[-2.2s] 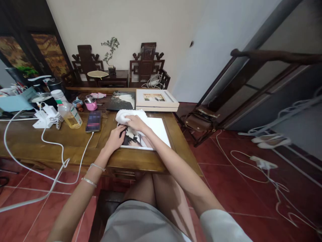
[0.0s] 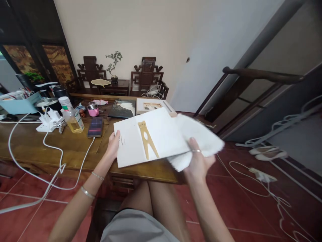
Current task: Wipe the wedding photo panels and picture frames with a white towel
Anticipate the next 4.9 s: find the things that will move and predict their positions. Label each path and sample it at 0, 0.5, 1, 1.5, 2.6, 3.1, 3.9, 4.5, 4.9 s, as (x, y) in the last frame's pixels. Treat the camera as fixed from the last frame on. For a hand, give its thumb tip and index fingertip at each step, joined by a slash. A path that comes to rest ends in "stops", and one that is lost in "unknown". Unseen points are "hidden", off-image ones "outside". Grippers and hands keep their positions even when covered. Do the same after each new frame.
white towel: (195, 141) (167, 142) (161, 134) (163, 137) (161, 134) (162, 135) (164, 134) (167, 147) (158, 137)
wedding photo panel with white back and gold stand: (149, 138) (142, 142) stops
left hand: (120, 129)/(121, 132) (126, 129)/(124, 132) (129, 135)/(123, 134) (129, 141)/(127, 135) (129, 142)/(124, 133) (131, 142)/(125, 133) (127, 141)/(126, 133) stops
right hand: (188, 138)/(196, 136) (168, 153)/(157, 150) (158, 145)/(148, 141) (162, 148)/(150, 144) (158, 145)/(150, 141) (161, 144)/(152, 141) (163, 145)/(155, 141) (171, 161)/(156, 158) (154, 147)/(145, 143)

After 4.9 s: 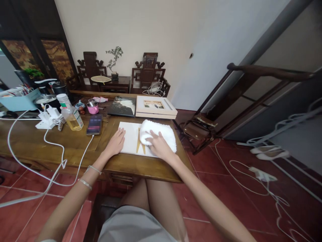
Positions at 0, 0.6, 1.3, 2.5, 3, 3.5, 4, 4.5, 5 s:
white towel: (158, 135) (154, 130) (147, 131) (148, 125) (164, 143) (164, 141) (161, 132) (167, 152) (159, 128)
right hand: (154, 146)/(145, 141) (147, 139)/(141, 136) (140, 141)/(133, 137) (146, 127)/(140, 127) (170, 158)/(158, 155) (162, 149)/(152, 146) (158, 142)/(150, 139) (168, 169)/(155, 166) (155, 136)/(148, 132)

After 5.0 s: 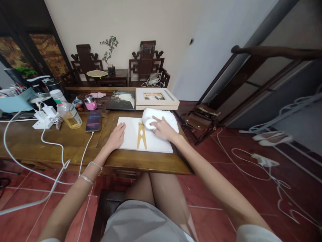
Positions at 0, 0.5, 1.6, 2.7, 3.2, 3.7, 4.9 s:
white towel: (160, 121) (168, 141) (160, 125) (158, 145) (150, 125) (150, 128) (145, 141)
right hand: (156, 129)/(149, 125) (172, 157)/(158, 154) (154, 134)/(147, 132) (157, 162)/(146, 158) (144, 135)/(137, 131) (145, 137)/(137, 133) (143, 153)/(134, 151)

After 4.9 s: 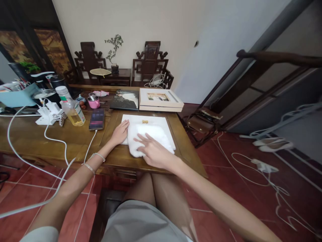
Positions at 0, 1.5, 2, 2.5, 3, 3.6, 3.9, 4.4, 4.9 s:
white towel: (149, 141) (137, 116) (174, 141) (164, 119) (174, 142) (167, 129) (174, 143) (166, 124) (164, 124)
right hand: (146, 153)/(137, 151) (135, 118)/(130, 119) (179, 156)/(166, 156) (162, 128)/(153, 126) (181, 157)/(167, 157) (168, 142)/(158, 139) (181, 158)/(167, 157) (166, 135)/(157, 132) (163, 133)/(153, 131)

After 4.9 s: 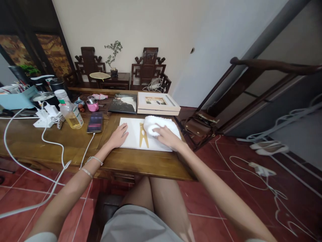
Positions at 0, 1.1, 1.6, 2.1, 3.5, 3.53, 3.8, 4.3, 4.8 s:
white towel: (162, 128) (150, 129) (151, 130) (148, 144) (135, 118) (136, 119) (162, 120) (170, 146) (159, 125)
right hand: (160, 136)/(151, 134) (144, 140)/(137, 136) (147, 139)/(139, 135) (147, 157)/(136, 154) (130, 124)/(126, 124) (132, 124)/(127, 124) (159, 127)/(152, 126) (180, 161)/(169, 161) (161, 134)/(152, 133)

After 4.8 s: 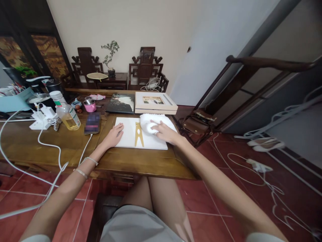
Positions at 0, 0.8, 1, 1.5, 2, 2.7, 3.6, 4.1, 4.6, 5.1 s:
white towel: (157, 125) (156, 120) (163, 134) (164, 131) (164, 134) (157, 124) (162, 129) (165, 138) (160, 127) (167, 144)
right hand: (158, 134)/(150, 133) (157, 128)/(150, 128) (167, 144)/(157, 144) (164, 137)/(155, 136) (166, 140)/(155, 138) (159, 128)/(152, 128) (164, 134)/(155, 133) (172, 150)/(161, 147) (164, 132)/(156, 130) (175, 156)/(162, 154)

